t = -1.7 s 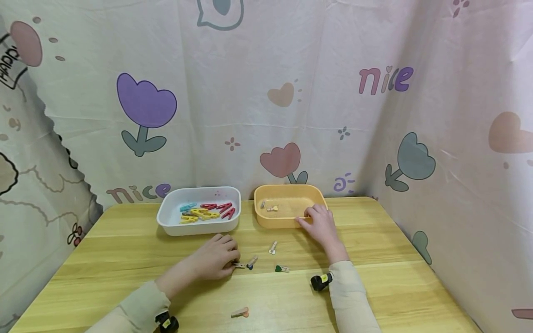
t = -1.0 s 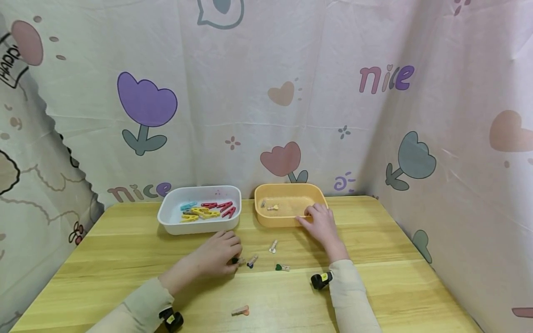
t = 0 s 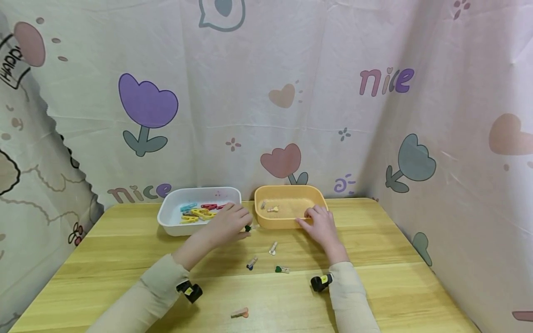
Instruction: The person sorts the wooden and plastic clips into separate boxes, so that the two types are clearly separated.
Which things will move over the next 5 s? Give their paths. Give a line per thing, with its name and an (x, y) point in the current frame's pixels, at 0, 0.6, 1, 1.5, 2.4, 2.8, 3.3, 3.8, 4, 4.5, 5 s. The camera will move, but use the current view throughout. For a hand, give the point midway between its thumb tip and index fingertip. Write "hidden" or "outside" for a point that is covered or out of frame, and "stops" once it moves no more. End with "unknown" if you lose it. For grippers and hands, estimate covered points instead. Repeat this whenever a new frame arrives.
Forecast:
wooden clip with green heart: (250, 228) (259, 213) (263, 206) (265, 199) (272, 191) (271, 192) (271, 192) (269, 207) stops
left hand: (244, 233) (253, 215) (256, 209) (259, 202) (267, 195) (266, 195) (265, 196) (265, 194) (264, 194) (262, 199) (259, 210)

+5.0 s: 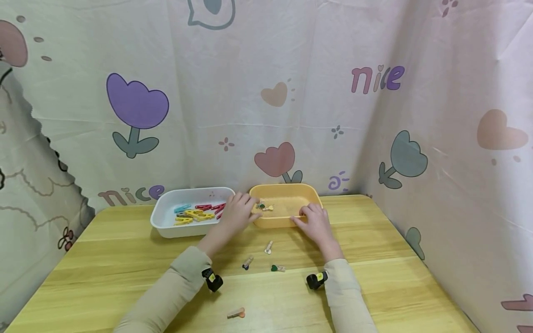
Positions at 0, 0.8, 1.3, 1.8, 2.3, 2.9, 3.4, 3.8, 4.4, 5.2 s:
wooden clip with blue heart: (247, 263) (247, 263) (247, 263) (248, 263) (249, 262) (249, 259) (251, 246) (253, 231) (255, 215) (261, 202)
left hand: (254, 210) (246, 235) (241, 257) (238, 268) (240, 268) (241, 258) (244, 246) (244, 232) (247, 216) (254, 203)

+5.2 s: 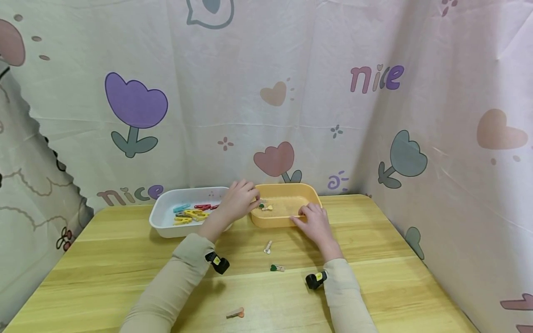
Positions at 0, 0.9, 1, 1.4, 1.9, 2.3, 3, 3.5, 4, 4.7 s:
wooden clip with blue heart: (261, 202) (267, 195) (267, 195) (268, 194) (268, 194) (269, 192) (263, 213) stops
left hand: (253, 203) (260, 196) (260, 196) (262, 195) (262, 195) (262, 194) (263, 194) (262, 195) (260, 203) (256, 221)

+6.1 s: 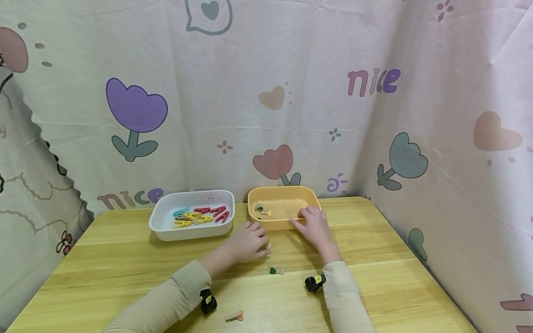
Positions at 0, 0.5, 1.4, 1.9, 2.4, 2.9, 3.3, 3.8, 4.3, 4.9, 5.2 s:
wooden clip with white heart: (268, 251) (269, 249) (267, 243) (266, 232) (266, 222) (266, 209) (266, 200) (267, 194) (270, 190) stops
left hand: (261, 252) (261, 255) (259, 246) (257, 235) (257, 223) (255, 211) (256, 202) (258, 196) (262, 192) stops

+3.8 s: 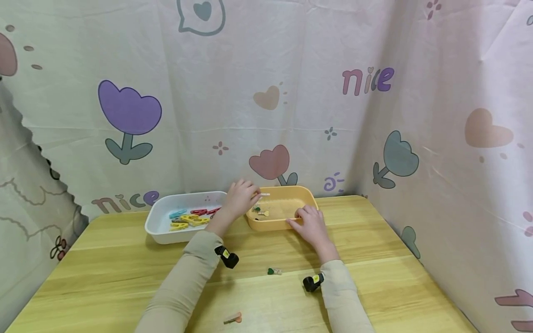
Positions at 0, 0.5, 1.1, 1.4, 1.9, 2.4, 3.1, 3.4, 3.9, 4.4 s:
wooden clip with white heart: (264, 194) (267, 190) (268, 188) (268, 190) (268, 192) (264, 208) stops
left hand: (255, 196) (258, 192) (260, 191) (260, 192) (260, 194) (260, 193) (258, 198) (257, 201) (257, 210) (257, 221)

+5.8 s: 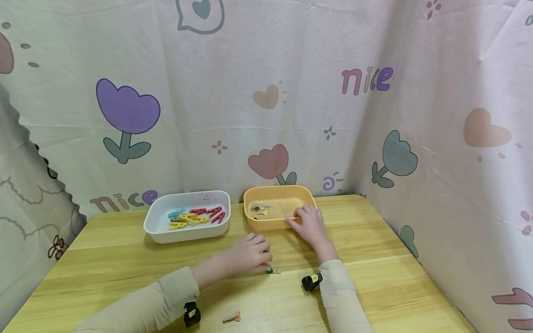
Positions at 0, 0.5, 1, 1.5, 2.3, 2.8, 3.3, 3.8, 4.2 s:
wooden clip with green heart: (273, 271) (274, 270) (274, 271) (273, 267) (268, 240) (263, 223) (261, 214) (263, 205) (265, 200)
left hand: (264, 268) (265, 273) (266, 274) (266, 268) (261, 243) (255, 226) (254, 217) (255, 209) (257, 203)

